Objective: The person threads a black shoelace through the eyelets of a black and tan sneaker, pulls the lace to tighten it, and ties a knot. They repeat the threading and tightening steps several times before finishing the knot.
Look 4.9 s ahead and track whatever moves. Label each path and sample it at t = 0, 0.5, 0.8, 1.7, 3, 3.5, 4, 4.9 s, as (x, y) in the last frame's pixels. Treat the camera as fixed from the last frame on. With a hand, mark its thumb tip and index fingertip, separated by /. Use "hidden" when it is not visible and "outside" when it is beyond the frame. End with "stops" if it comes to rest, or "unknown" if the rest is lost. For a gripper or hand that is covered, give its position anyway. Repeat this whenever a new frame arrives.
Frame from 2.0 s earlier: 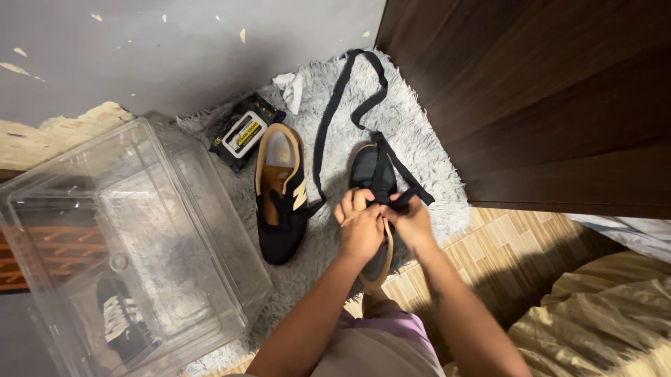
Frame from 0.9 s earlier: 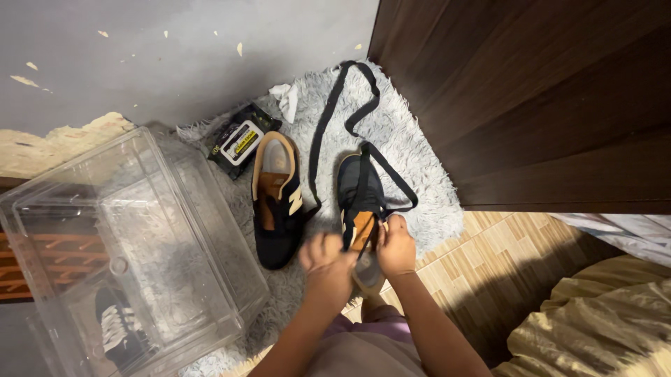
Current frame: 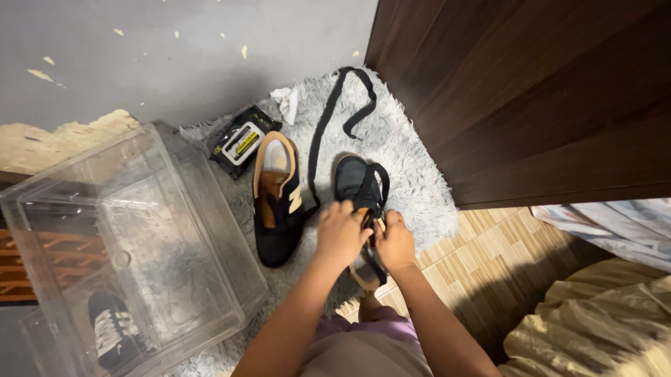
black shoelace: (382, 194) (384, 192) (377, 227) (373, 223) (371, 232) (369, 233) (369, 231) (386, 239)
left hand: (371, 230)/(359, 217) (370, 234)/(375, 231) (365, 275)/(361, 276) (374, 227)/(360, 226) (365, 228)/(345, 204) (362, 227)/(342, 196) (362, 248)/(352, 205) (366, 234)/(360, 209)
right hand: (376, 222)/(386, 221) (380, 222)/(389, 218) (381, 224)/(390, 218) (378, 224)/(389, 220) (378, 221)/(389, 219) (377, 232)/(387, 221) (369, 241)/(374, 233) (388, 256)/(384, 260)

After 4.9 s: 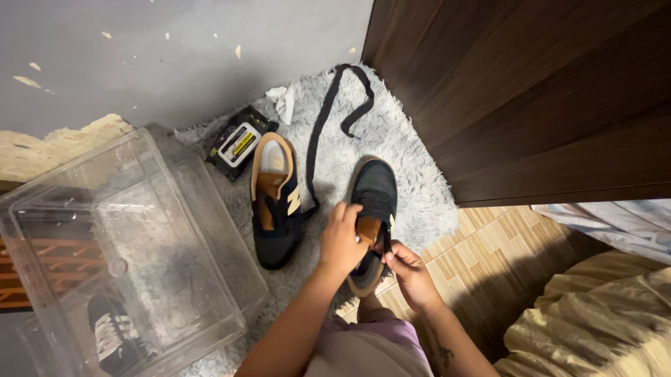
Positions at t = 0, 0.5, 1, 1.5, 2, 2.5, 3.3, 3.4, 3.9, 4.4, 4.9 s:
black and tan sneaker: (370, 223) (372, 220) (374, 222) (373, 220) (375, 223) (378, 228) (367, 225) (364, 225) (372, 224) (365, 191) (374, 197)
black shoelace: (386, 239) (387, 239) (412, 229) (406, 241) (388, 245) (391, 249) (383, 254) (386, 248) (391, 266) (385, 264) (390, 301)
left hand: (365, 234)/(359, 209) (372, 229)/(374, 230) (363, 232)/(372, 229) (373, 231)/(378, 226) (378, 236)/(382, 233) (391, 241)/(390, 236) (382, 241)/(382, 239) (378, 241)/(380, 240) (364, 224)/(370, 225) (364, 203)/(368, 205) (403, 323)/(413, 301)
right hand: (388, 256)/(384, 260) (390, 251)/(387, 265) (431, 233)/(425, 241) (415, 251)/(414, 259) (386, 258)/(384, 268) (387, 268)/(387, 278) (381, 273)/(381, 286) (387, 268)/(385, 275) (393, 289)/(379, 295) (385, 313)/(374, 317) (392, 339)/(381, 341)

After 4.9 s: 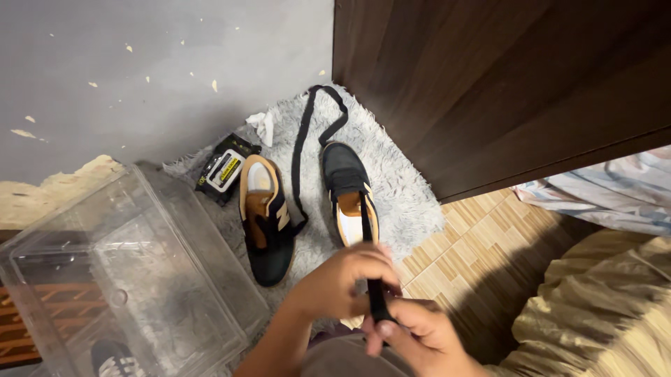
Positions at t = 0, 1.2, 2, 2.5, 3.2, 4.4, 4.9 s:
black shoelace: (375, 288) (382, 237) (367, 198) (355, 203) (358, 209) (326, 225) (325, 222)
left hand: (388, 307)/(395, 284) (362, 232)/(363, 203) (362, 195)/(358, 194) (353, 209)/(351, 208) (364, 206)/(363, 205) (370, 209)/(367, 205) (371, 205)/(368, 207)
right hand: (382, 325)/(371, 328) (404, 249)/(406, 245) (365, 208)/(377, 198) (366, 212)/(365, 200) (374, 207)/(376, 199) (383, 210)/(380, 203) (377, 209)/(375, 200)

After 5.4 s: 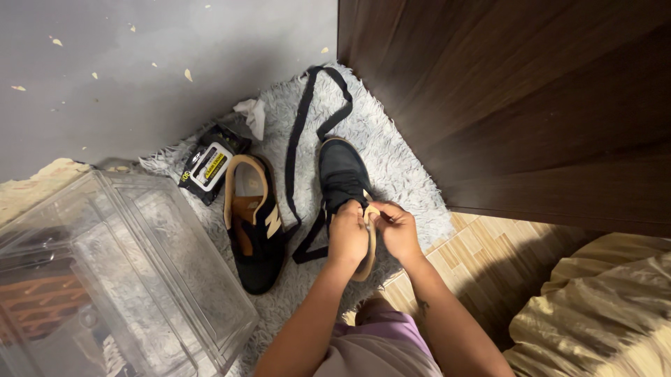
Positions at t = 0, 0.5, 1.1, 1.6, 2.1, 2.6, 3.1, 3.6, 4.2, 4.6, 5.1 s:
black shoelace: (317, 228) (317, 228) (317, 227) (315, 234) (315, 237) (312, 236) (314, 234) (315, 235) (327, 212) (308, 208) (313, 187)
left hand: (359, 210)/(361, 211) (367, 205)/(365, 207) (367, 206)/(364, 213) (359, 208)/(362, 221) (355, 211)/(361, 215) (355, 212)/(357, 217) (360, 211)/(363, 216) (359, 212)/(360, 211) (339, 231)/(321, 207) (275, 208)/(282, 202) (342, 213)/(322, 202)
right hand: (372, 217)/(369, 205) (371, 219)/(370, 206) (371, 215)/(373, 208) (368, 223)/(366, 215) (363, 227)/(361, 215) (371, 222)/(370, 214) (372, 225)/(370, 218) (368, 213)/(366, 213) (365, 213)/(366, 209) (374, 209)/(373, 209) (375, 210)/(376, 211)

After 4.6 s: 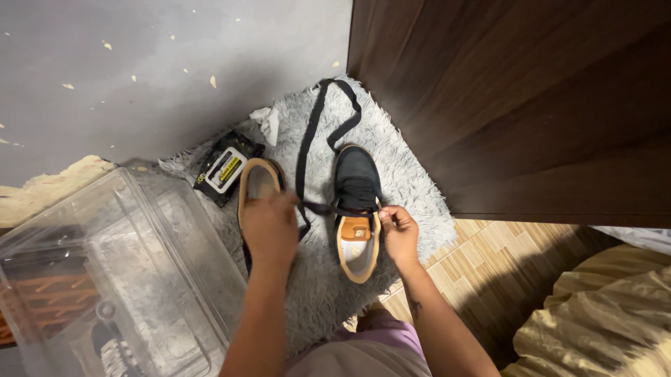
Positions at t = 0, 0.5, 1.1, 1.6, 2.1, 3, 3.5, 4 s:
black shoelace: (319, 208) (323, 189) (416, 226) (417, 227) (378, 258) (471, 258) (386, 199) (388, 208)
left hand: (289, 204)/(295, 199) (351, 214)/(332, 203) (332, 214)/(326, 208) (336, 218)/(333, 196) (339, 212)/(336, 189) (337, 215)/(336, 196) (381, 223)/(365, 219) (368, 223)/(365, 219)
right hand: (382, 213)/(380, 213) (383, 213)/(384, 214) (497, 255)/(499, 256) (499, 257)/(488, 253) (378, 216)/(382, 217) (524, 254)/(519, 258) (386, 225)/(389, 211) (374, 226)/(378, 218)

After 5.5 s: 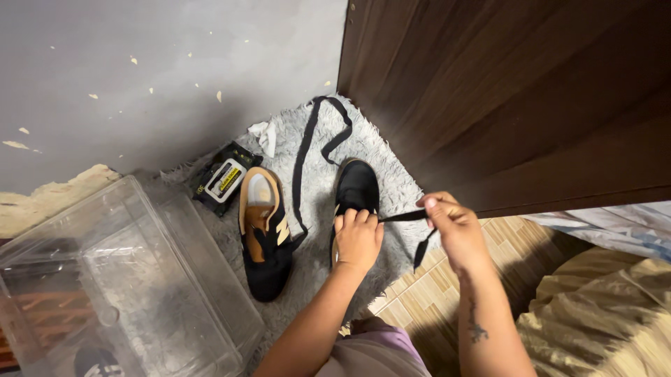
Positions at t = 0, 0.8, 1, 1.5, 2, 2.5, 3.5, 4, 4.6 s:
black and tan sneaker: (355, 215) (355, 225) (355, 225) (356, 220) (357, 227) (358, 229) (350, 255) stops
black shoelace: (409, 217) (382, 143) (347, 176) (354, 199) (345, 209) (344, 213) (341, 202) (345, 201) (360, 232)
left hand: (383, 224)/(376, 223) (380, 200)/(383, 202) (360, 180)/(368, 179) (343, 179)/(354, 178) (324, 190)/(338, 189) (323, 195)/(338, 193) (325, 175)/(343, 175) (344, 208)/(357, 195) (360, 293)/(344, 308)
right hand: (426, 201)/(430, 228) (373, 149)/(379, 141) (388, 145)/(394, 136) (371, 223)/(371, 220) (372, 236)/(374, 228) (374, 240)/(371, 233) (338, 190)/(334, 187) (363, 200)/(357, 198) (366, 198)/(353, 194)

